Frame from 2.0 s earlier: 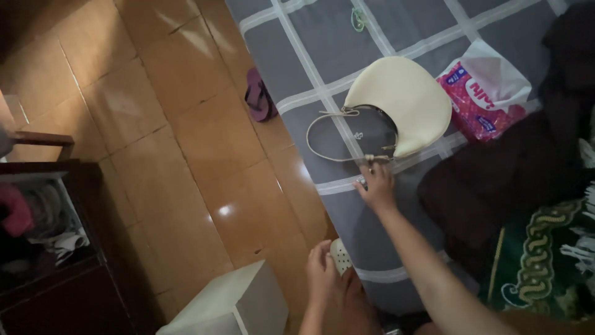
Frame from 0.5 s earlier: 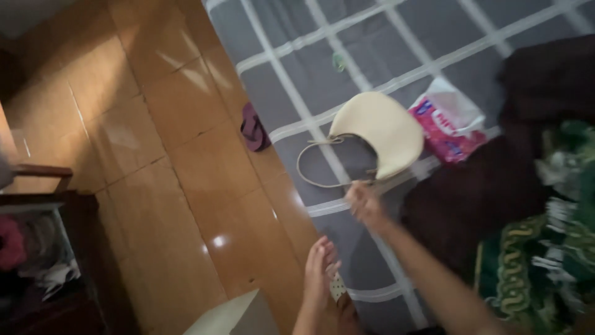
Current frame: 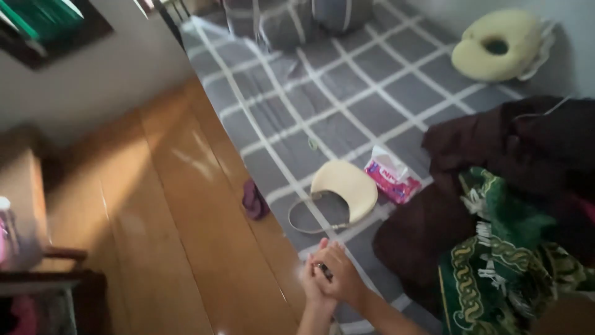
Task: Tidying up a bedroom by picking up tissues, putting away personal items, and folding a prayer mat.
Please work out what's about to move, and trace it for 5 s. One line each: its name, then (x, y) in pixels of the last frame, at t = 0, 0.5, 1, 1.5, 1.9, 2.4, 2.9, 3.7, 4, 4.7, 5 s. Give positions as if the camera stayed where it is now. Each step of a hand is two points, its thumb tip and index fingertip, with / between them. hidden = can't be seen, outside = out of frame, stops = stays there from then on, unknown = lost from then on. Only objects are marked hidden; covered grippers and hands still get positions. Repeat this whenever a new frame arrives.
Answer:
bunch of small metal clips: (324, 271) (334, 260) (294, 248) (256, 224) (216, 217) (262, 196) (246, 175) (135, 194) (75, 188) (38, 14) outside
light green hair tie: (313, 144) (313, 144) (313, 144) (313, 144) (313, 144) (313, 144) (255, 143) (127, 139) (35, 153) outside outside
left hand: (309, 253)/(325, 239) (322, 239)/(335, 237) (287, 225)/(299, 220) (239, 205)/(247, 209) (205, 200)/(211, 205) (252, 180)/(256, 182) (238, 160)/(242, 162) (110, 158)/(127, 161) (64, 153)/(76, 149) outside outside
right hand: (317, 268)/(317, 261) (327, 259)/(326, 253) (293, 230)/(291, 224) (282, 183)/(278, 184) (298, 185)/(297, 184) (357, 148)/(362, 136) (347, 154)/(349, 151) (152, 134)/(147, 114) (66, 151)/(67, 135) outside outside

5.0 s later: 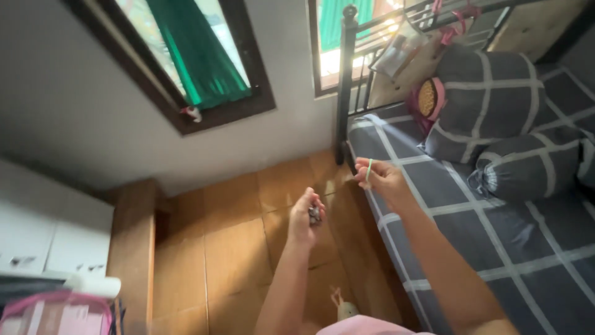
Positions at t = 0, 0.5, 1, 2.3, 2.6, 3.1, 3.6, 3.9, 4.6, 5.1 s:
bunch of small metal clips: (314, 215) (308, 173) (302, 131) (296, 107) (283, 107) (254, 144) (223, 185) (240, 275) outside outside
light green hair tie: (369, 170) (390, 134) (384, 74) hidden hidden hidden hidden hidden hidden hidden
left hand: (310, 191)/(316, 197) (300, 153)/(306, 158) (295, 115)/(301, 119) (287, 93)/(296, 95) (271, 95)/(280, 95) (238, 126)/(242, 119) (217, 172)/(205, 166) (185, 256)/(165, 257) outside outside
right hand: (367, 167)/(360, 160) (387, 135)/(390, 130) (377, 78)/(381, 75) (349, 67)/(348, 66) (298, 96)/(282, 95) (249, 130)/(239, 131) (225, 175)/(215, 185) (191, 256)/(179, 276) outside outside

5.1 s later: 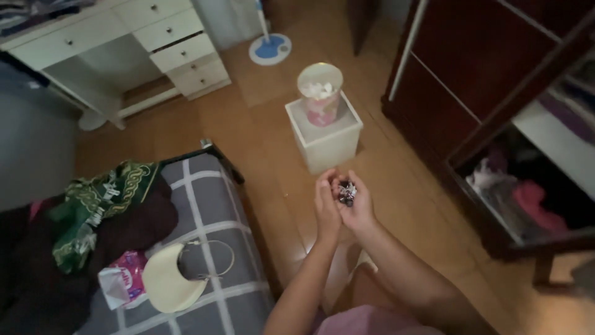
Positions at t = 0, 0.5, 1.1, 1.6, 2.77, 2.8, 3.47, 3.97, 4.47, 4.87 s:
bunch of small metal clips: (347, 194) (383, 112) (445, 69) (530, 59) hidden hidden hidden hidden hidden hidden
left hand: (323, 183)/(332, 174) (354, 98)/(363, 95) (436, 44)/(448, 47) (511, 21)/(524, 26) outside outside outside (387, 25)/(389, 23) (257, 169)/(255, 168) (229, 238)/(230, 236)
right hand: (351, 173)/(344, 181) (388, 96)/(382, 102) (460, 57)/(451, 61) (552, 47)/(541, 50) outside outside outside outside (286, 89)/(283, 90) (221, 175)/(221, 177)

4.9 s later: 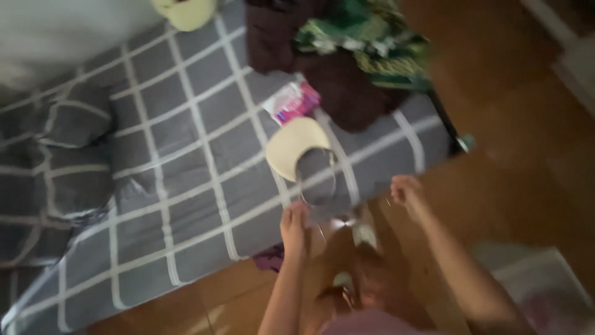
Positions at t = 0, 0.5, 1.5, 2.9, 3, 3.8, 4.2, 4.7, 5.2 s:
cream handbag: (292, 143) (292, 143) (350, 120) outside outside outside outside outside outside
left hand: (298, 208)/(304, 207) (265, 199)/(271, 197) (298, 120)/(289, 111) outside outside outside outside outside outside
right hand: (398, 180)/(396, 179) (330, 178)/(316, 172) (323, 50)/(323, 53) outside outside outside outside outside outside

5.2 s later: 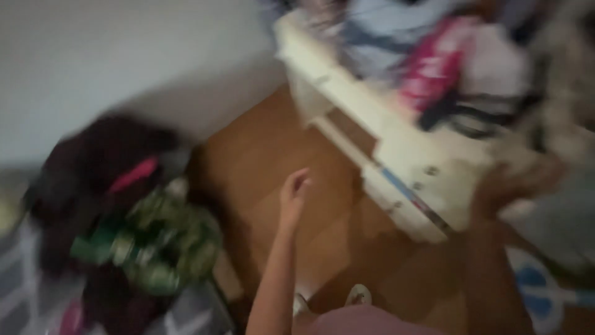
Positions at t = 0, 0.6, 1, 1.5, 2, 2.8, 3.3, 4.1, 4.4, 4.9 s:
pink tissue pack: (70, 319) (70, 319) (70, 319) (70, 319) (70, 319) outside outside outside (107, 218) (261, 144)
left hand: (306, 180)/(305, 171) (135, 301)/(130, 294) outside outside outside outside outside outside (45, 269)/(50, 256) (204, 142)/(213, 127)
right hand: (512, 152)/(557, 150) (208, 191)/(202, 181) (122, 263)/(120, 257) (6, 334)/(6, 334) outside outside outside (18, 297)/(13, 300) (137, 188)/(137, 182) (295, 158)/(295, 145)

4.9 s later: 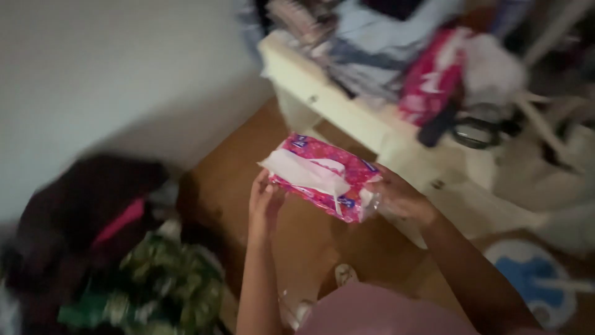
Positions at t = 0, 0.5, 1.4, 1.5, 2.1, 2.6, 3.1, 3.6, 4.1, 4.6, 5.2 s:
pink tissue pack: (323, 177) (461, 131) (486, 97) (486, 97) hidden hidden hidden hidden hidden hidden hidden
green patterned prayer mat: (158, 284) (158, 284) (158, 284) (158, 284) (158, 284) (158, 284) (158, 284) (164, 313) outside outside outside
left hand: (269, 188)/(269, 169) (347, 150)/(343, 138) (307, 154)/(306, 145) (306, 154)/(306, 146) (188, 305)/(186, 297) outside outside outside outside outside outside
right hand: (370, 185)/(361, 170) (464, 165)/(473, 158) (456, 144)/(469, 138) (436, 149)/(443, 152) (252, 209)/(248, 210) (169, 279)/(168, 281) (102, 290)/(92, 291) outside outside outside outside

